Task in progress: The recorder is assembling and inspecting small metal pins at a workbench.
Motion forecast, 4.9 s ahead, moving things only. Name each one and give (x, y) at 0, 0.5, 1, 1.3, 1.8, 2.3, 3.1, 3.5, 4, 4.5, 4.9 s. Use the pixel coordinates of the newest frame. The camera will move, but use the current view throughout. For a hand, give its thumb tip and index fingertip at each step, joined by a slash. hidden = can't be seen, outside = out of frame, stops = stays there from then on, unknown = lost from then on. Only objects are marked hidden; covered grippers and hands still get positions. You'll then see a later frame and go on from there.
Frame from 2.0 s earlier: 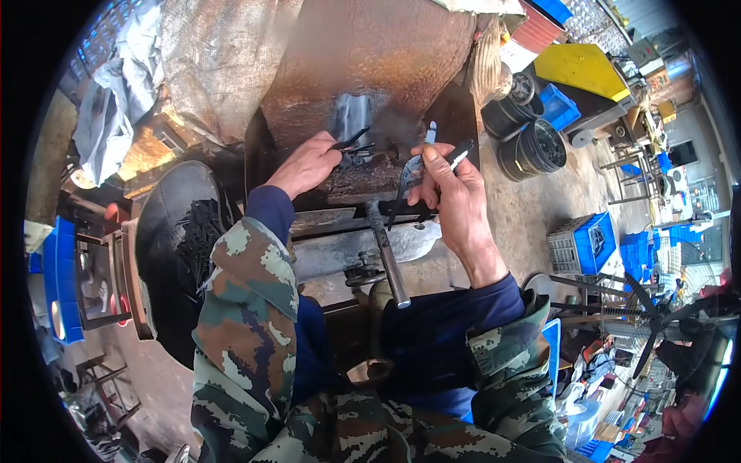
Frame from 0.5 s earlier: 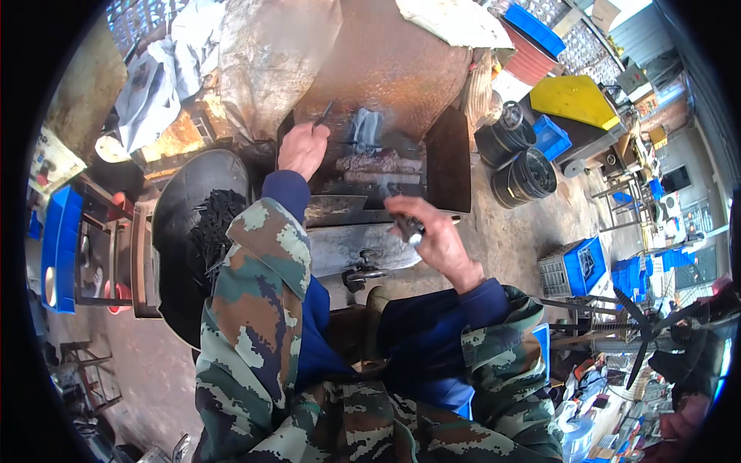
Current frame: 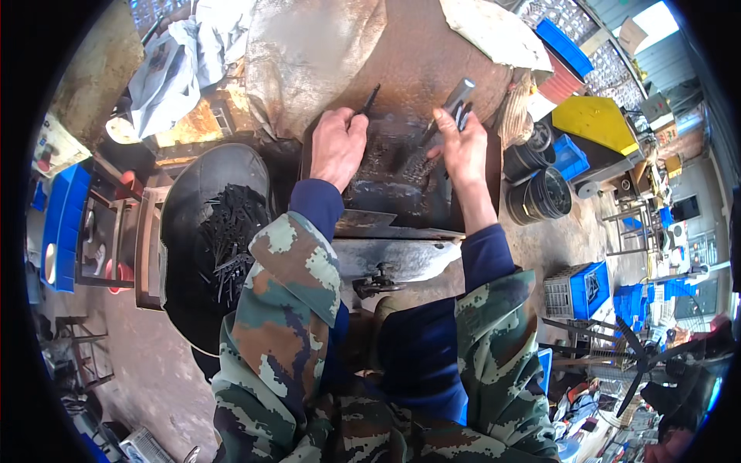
steel lever handle of the grinding fixture: (446, 113) (433, 88) (442, 87) (442, 89) (437, 90) (436, 89) (437, 87) stops
bunch of dark metal blanks: (461, 117) (451, 91) (461, 86) (464, 87) (457, 86) stops
few dark flat metal blanks: hidden hidden hidden hidden hidden hidden (220, 275) (220, 275) (219, 276) (213, 297) (199, 307)
left hand: (361, 118)/(355, 125) (355, 118)/(355, 124) (374, 121)/(367, 124) (366, 120)/(365, 119) (199, 271)/(201, 262) (201, 297)/(208, 280) (211, 312)/(211, 289) (212, 309)/(212, 286) (208, 302)/(210, 293) (198, 303)/(196, 300) (189, 319)/(180, 317)
right hand: (436, 110)/(442, 112) (425, 83)/(428, 91) (433, 83)/(434, 90) (438, 83)/(437, 88) (431, 78)/(433, 84) stops

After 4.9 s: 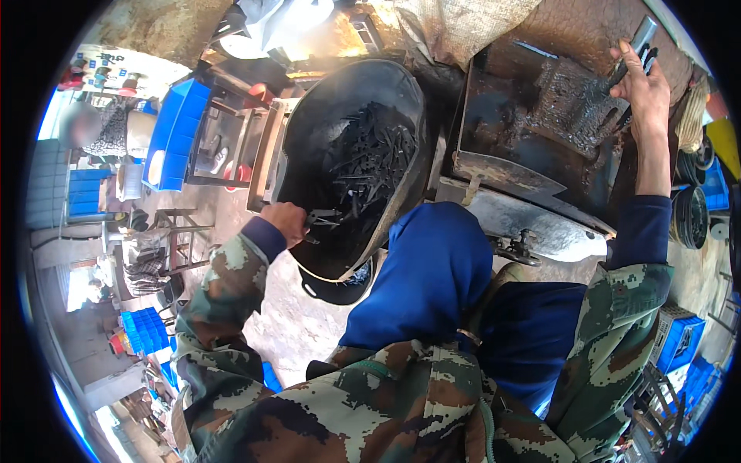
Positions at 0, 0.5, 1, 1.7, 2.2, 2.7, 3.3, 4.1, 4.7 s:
steel lever handle of the grinding fixture: (632, 52) (634, 52) (634, 53) (632, 53) (631, 59) (636, 57) (643, 70) (644, 191) (574, 250)
bunch of dark metal blanks: (648, 58) (649, 60) (649, 61) (649, 62) (650, 64) (657, 67) (666, 73) (661, 192) (620, 239)
few dark flat metal blanks: (318, 220) (330, 173) (349, 184) (357, 185) (464, 138) (631, 90) (649, 101) (638, 81) (610, 109)
left hand: (304, 230)/(295, 226) (336, 185)/(334, 186) (349, 196)/(352, 190) (353, 173)/(354, 166) (546, 102)/(562, 115) (618, 111)/(620, 126) (635, 119)/(629, 121) (624, 100)/(612, 105) (592, 122)/(579, 123)
right hand: (622, 44)/(620, 49) (623, 45)/(623, 50) (624, 45)/(623, 50) (623, 46)/(624, 52) (626, 46)/(626, 53) (632, 50)/(630, 49) (642, 57)/(640, 61) (621, 180)/(623, 165) (592, 245)/(587, 227)

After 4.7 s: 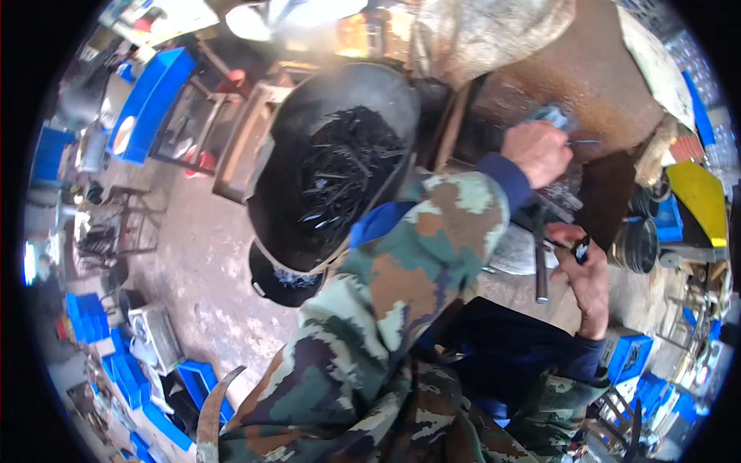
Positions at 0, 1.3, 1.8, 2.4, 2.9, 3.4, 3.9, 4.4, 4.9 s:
steel lever handle of the grinding fixture: (541, 255) (541, 255) (541, 255) (541, 255) (543, 255) (575, 236) (612, 118) (601, 103) (613, 110)
bunch of dark metal blanks: (580, 249) (618, 195) (623, 211) (622, 217) (549, 263) (581, 245) (633, 129) (624, 114) (636, 120)
few dark flat metal blanks: (581, 142) (562, 122) (540, 156) (539, 160) hidden hidden hidden hidden hidden
curved flat metal blank: hidden (585, 178) (590, 194) hidden hidden hidden hidden hidden hidden
left hand: (564, 151)/(552, 151) (556, 134)/(550, 143) (519, 152)/(526, 150) (530, 146)/(526, 145) (509, 123)/(498, 121) (524, 103)/(516, 99) (555, 115)/(550, 115) (544, 109)/(542, 112) (388, 95)/(395, 88)
right hand: (555, 253)/(552, 238) (602, 175)/(598, 170) (612, 190)/(600, 187) (625, 200)/(610, 199) (545, 261)/(547, 237) (556, 232)/(566, 214) (610, 112)/(612, 116) (601, 95)/(598, 95) (612, 101)/(609, 104)

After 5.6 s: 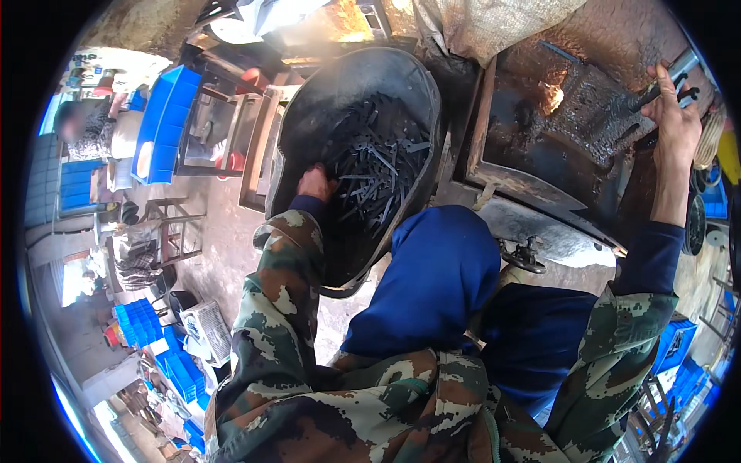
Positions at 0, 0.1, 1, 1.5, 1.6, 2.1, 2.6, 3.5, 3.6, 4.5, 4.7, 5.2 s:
few curved flat metal blanks: hidden hidden hidden hidden hidden (349, 183) (319, 190) (368, 146) (372, 143) (369, 136) (372, 146) (588, 21)
left hand: (335, 182)/(323, 172) (334, 182)/(321, 172) (354, 170)/(345, 181) (357, 179)/(340, 175) (358, 180)/(344, 175) (351, 181)/(349, 184) (317, 203)/(321, 205) (359, 172)/(372, 168) (363, 170)/(375, 165) (364, 153)/(377, 157) (356, 145)/(371, 152) (575, 57)/(595, 48)

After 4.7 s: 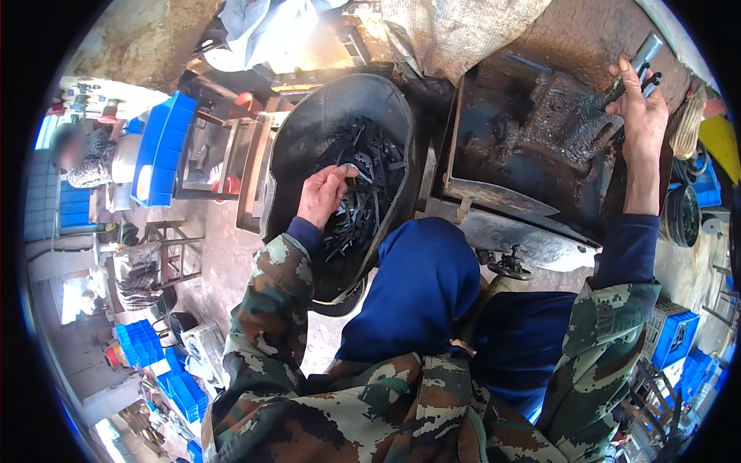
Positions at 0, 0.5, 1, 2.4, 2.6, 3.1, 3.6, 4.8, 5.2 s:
steel lever handle of the grinding fixture: (632, 69) (635, 75) (635, 78) (562, 271) (563, 272) (563, 272) (563, 272) (563, 272) (566, 262)
bunch of dark metal blanks: (650, 81) (652, 87) (655, 83) (582, 286) (605, 271) (662, 228) (663, 222) (655, 262) (581, 286)
few curved flat metal blanks: (357, 169) (535, 32) (656, 127) (556, 127) (550, 139) (600, 127) (600, 132) (561, 152) hidden
left hand: (341, 169)/(355, 175) (523, 70)/(545, 57) (643, 144)/(644, 128) (549, 133)/(545, 128) (533, 141)/(531, 134) (584, 141)/(582, 156) (591, 148)/(589, 158) (542, 143)/(540, 135) (526, 106)/(525, 97)
right hand: (621, 61)/(621, 62) (626, 64)/(627, 67) (627, 64)/(622, 71) (577, 293)/(576, 261) (590, 270)/(595, 253) (652, 201)/(644, 190) (645, 194)/(640, 185) (661, 238)/(646, 241) (572, 287)/(573, 260)

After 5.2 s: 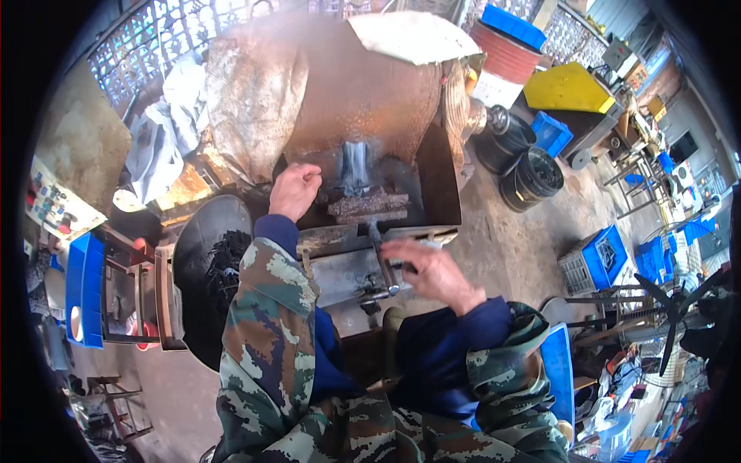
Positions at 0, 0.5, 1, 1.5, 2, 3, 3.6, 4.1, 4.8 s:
steel lever handle of the grinding fixture: (382, 257) (391, 225) (376, 127) (373, 114) (370, 112) (373, 110) stops
bunch of dark metal blanks: (411, 267) (410, 232) (393, 121) (388, 111) (384, 112) (386, 111) (384, 111) (384, 112) (390, 104)
left hand: (317, 178)/(317, 172) (321, 164)/(323, 159) (325, 163)/(328, 160) (324, 171)/(328, 165) (234, 271)/(233, 263) (244, 308)/(244, 303) (213, 316)/(214, 311) (204, 323)/(205, 320) (203, 314)/(209, 306)
right hand: (407, 273)/(389, 254) (386, 241)/(383, 221) (369, 117)/(374, 120) (363, 109)/(370, 109) (359, 110)/(368, 108) (362, 110)/(369, 107) (361, 108)/(368, 106) (362, 109)/(368, 107) (364, 103)/(370, 104)

